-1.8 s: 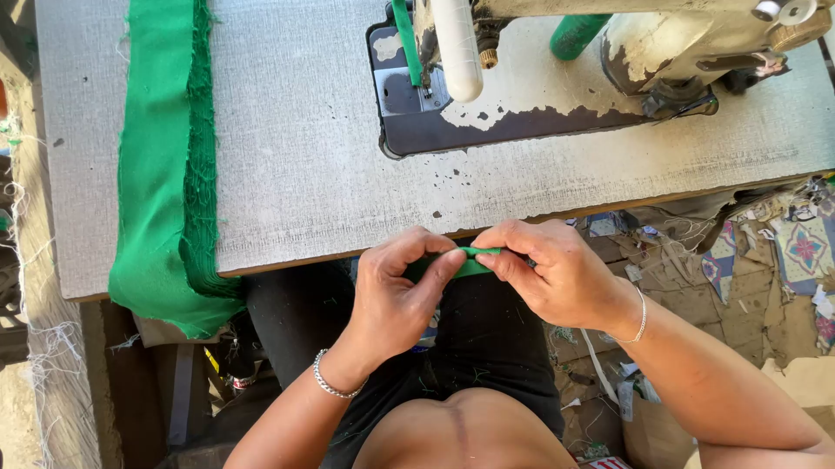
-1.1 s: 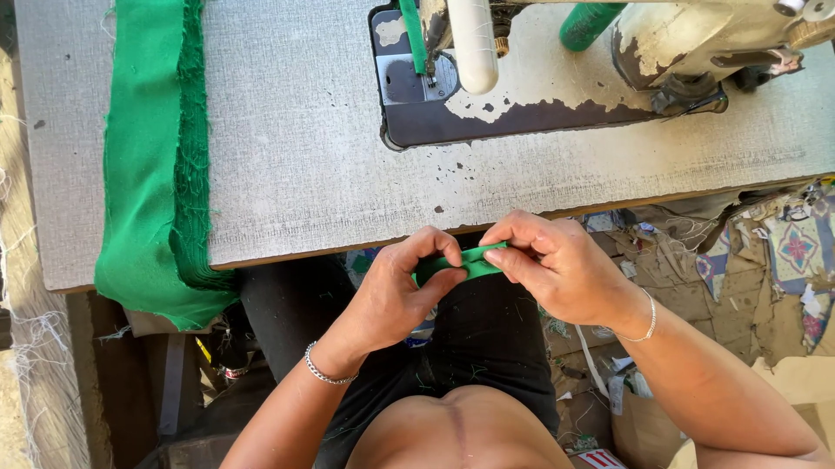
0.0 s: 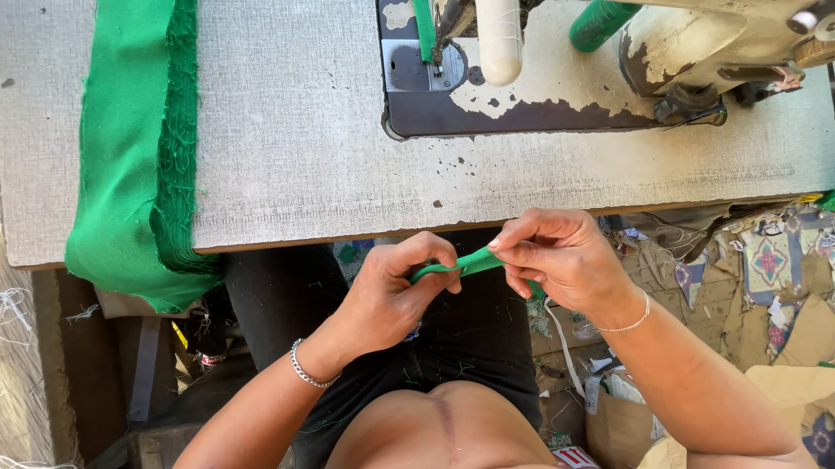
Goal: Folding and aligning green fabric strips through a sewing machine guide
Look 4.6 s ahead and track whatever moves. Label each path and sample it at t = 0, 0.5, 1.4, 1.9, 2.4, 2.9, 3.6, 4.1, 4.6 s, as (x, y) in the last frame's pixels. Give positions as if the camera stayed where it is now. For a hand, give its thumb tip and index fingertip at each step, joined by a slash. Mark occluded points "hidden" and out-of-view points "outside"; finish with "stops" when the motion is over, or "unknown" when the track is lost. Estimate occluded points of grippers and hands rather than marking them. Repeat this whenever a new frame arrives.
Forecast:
folded green fabric strip: (472, 263) (464, 250) (443, 193) (440, 212) (445, 203) (443, 199) (435, 208) (449, 265) (448, 250)
left hand: (454, 271)/(454, 273) (445, 252)/(450, 248) (448, 224)/(447, 207) (437, 191)/(439, 183) (435, 151)/(433, 128) (422, 126)/(427, 98) (419, 283)/(398, 279) (442, 313)/(430, 320) (442, 321)/(442, 327)
right hand: (501, 253)/(498, 247) (494, 250)/(488, 247) (450, 174)/(445, 161) (443, 177)/(442, 175) (446, 150)/(450, 143) (448, 121)/(447, 111) (441, 275)/(449, 236) (470, 300)/(452, 315) (449, 301)/(440, 312)

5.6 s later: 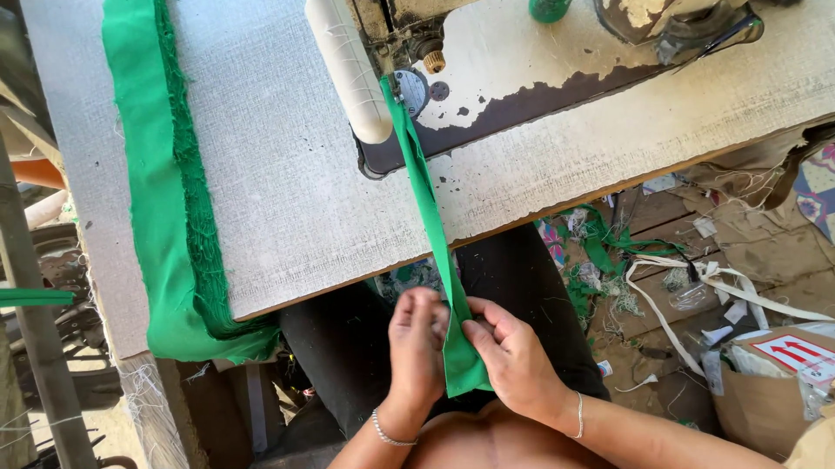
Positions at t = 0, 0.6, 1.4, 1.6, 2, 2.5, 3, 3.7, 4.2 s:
folded green fabric strip: (446, 271) (443, 271) (434, 261) (428, 261) (426, 259) (442, 258) (433, 233) (430, 215) (427, 221)
left hand: (424, 294)/(431, 303) (444, 311)/(441, 323) (442, 351)/(444, 329) (442, 345)/(434, 327) (414, 336)/(424, 323) (428, 255)/(419, 253) (395, 205)/(403, 203) (440, 247)/(434, 207) (430, 238)/(433, 235)
right hand: (466, 327)/(450, 307) (470, 327)/(467, 321) (453, 338)/(465, 354) (450, 343)/(450, 365) (443, 341)/(437, 331) (465, 333)/(469, 332) (465, 329)/(471, 333) (459, 340)/(455, 335) (458, 337)/(457, 333)

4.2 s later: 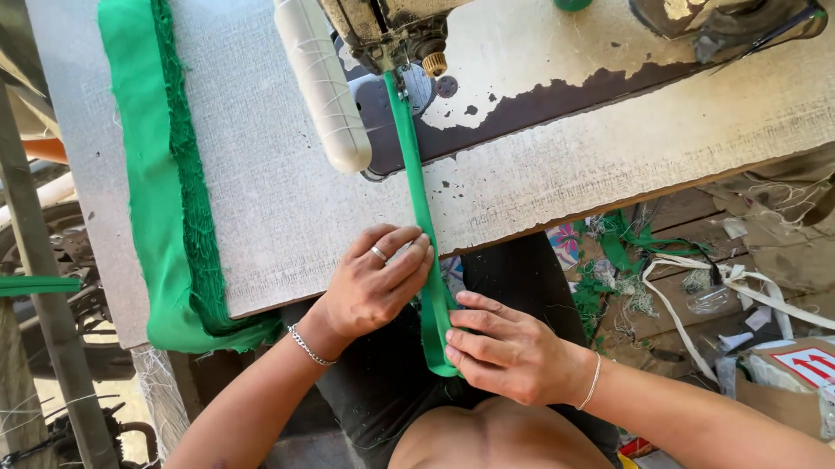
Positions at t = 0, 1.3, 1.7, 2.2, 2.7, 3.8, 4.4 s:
left hand: (428, 257)/(432, 252) (462, 309)/(454, 303) (439, 325)/(455, 307) (449, 307)/(458, 293) (406, 180)/(410, 136) (407, 188)/(423, 161) (462, 271)/(444, 265)
right hand: (452, 361)/(452, 355) (463, 371)/(460, 366) (462, 369)/(463, 366) (459, 360)/(456, 350) (447, 370)/(451, 366) (462, 375)/(463, 369) (454, 375)/(452, 369)

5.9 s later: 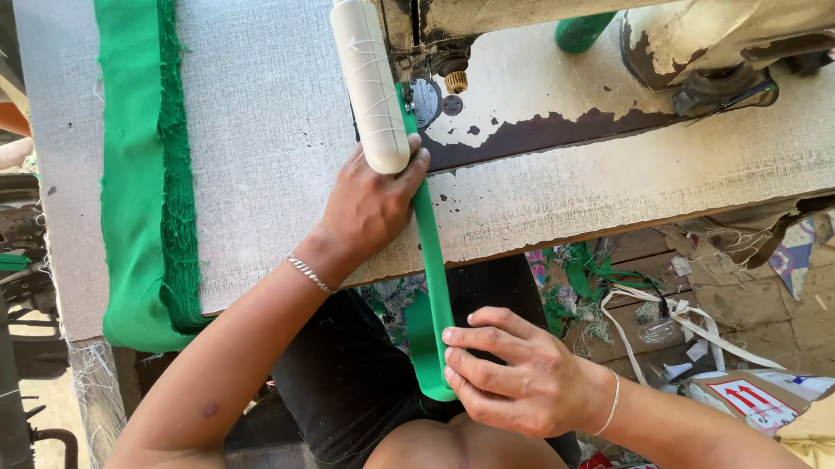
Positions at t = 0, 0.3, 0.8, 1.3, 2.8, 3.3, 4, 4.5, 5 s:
folded green fabric strip: (432, 254) (430, 252) (420, 257) (425, 245) (415, 197) (408, 168) (420, 205) (451, 265) (424, 225)
left hand: (410, 177)/(426, 153) (405, 186)/(418, 163) (416, 240)/(424, 209) (418, 273)/(439, 232) unknown
right hand: (449, 384)/(455, 382) (451, 371)/(447, 365) (439, 369)/(433, 366) (448, 321)/(438, 320) (429, 285)/(428, 284) (411, 208)/(414, 206) (434, 238)/(444, 195) (504, 315)/(473, 324) (453, 334)/(449, 343)

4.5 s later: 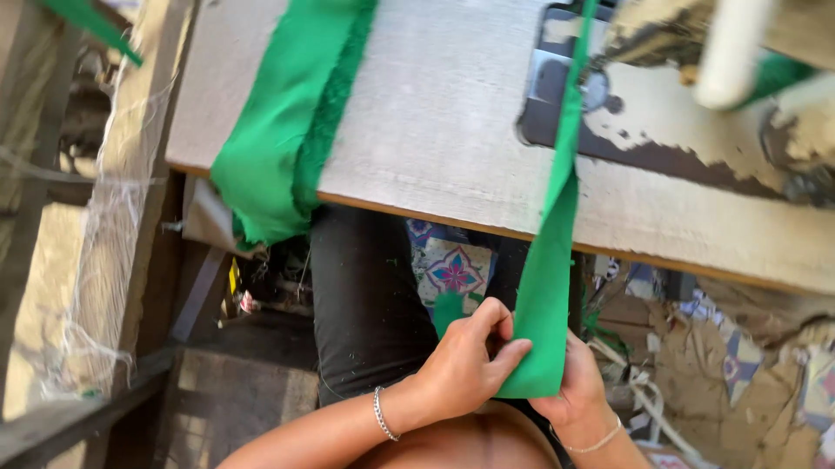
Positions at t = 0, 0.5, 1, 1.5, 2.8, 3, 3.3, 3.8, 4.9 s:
folded green fabric strip: (553, 248) (548, 201) (532, 234) (545, 238) (543, 228) (566, 218) (587, 189) (570, 215) (569, 194)
left hand: (524, 345)/(502, 340) (507, 318)/(493, 329) (503, 306)/(505, 310) (522, 324)/(524, 322) (519, 332)/(513, 337) (542, 289)/(555, 290) (564, 260)/(556, 259) (575, 141)/(582, 136) (536, 280)/(568, 259)
right hand: (565, 314)/(532, 313) (522, 311)/(511, 319) (521, 323)/(515, 300) (539, 329)/(535, 333) (520, 325)/(511, 306) (534, 325)/(533, 321) (563, 329)/(564, 327) (565, 338)/(554, 328) (556, 338)/(546, 334)

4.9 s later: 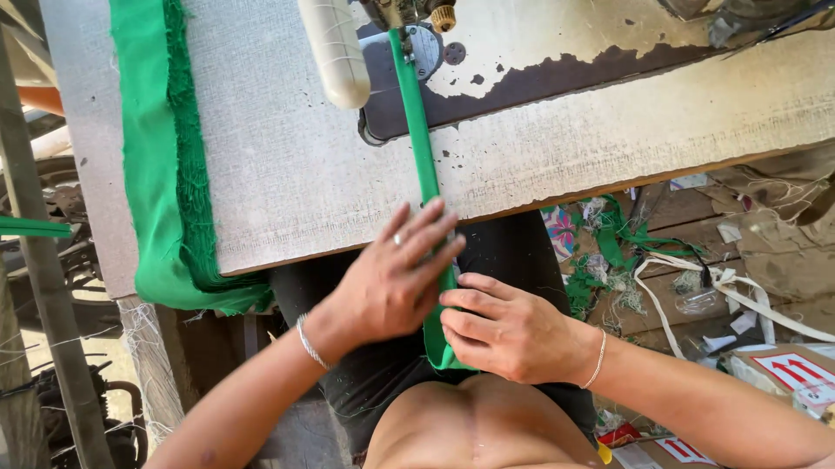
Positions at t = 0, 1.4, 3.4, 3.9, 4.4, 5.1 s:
folded green fabric strip: (428, 182) (436, 236) (431, 253) (413, 77) (403, 188) (452, 247)
left hand: (440, 277)/(464, 243) (436, 199)/(440, 153) unknown
right hand: (450, 342)/(451, 335) (453, 339)/(441, 334) (445, 231)/(442, 241) (426, 144)/(439, 160) (429, 160)/(409, 131) (484, 289)/(455, 299)

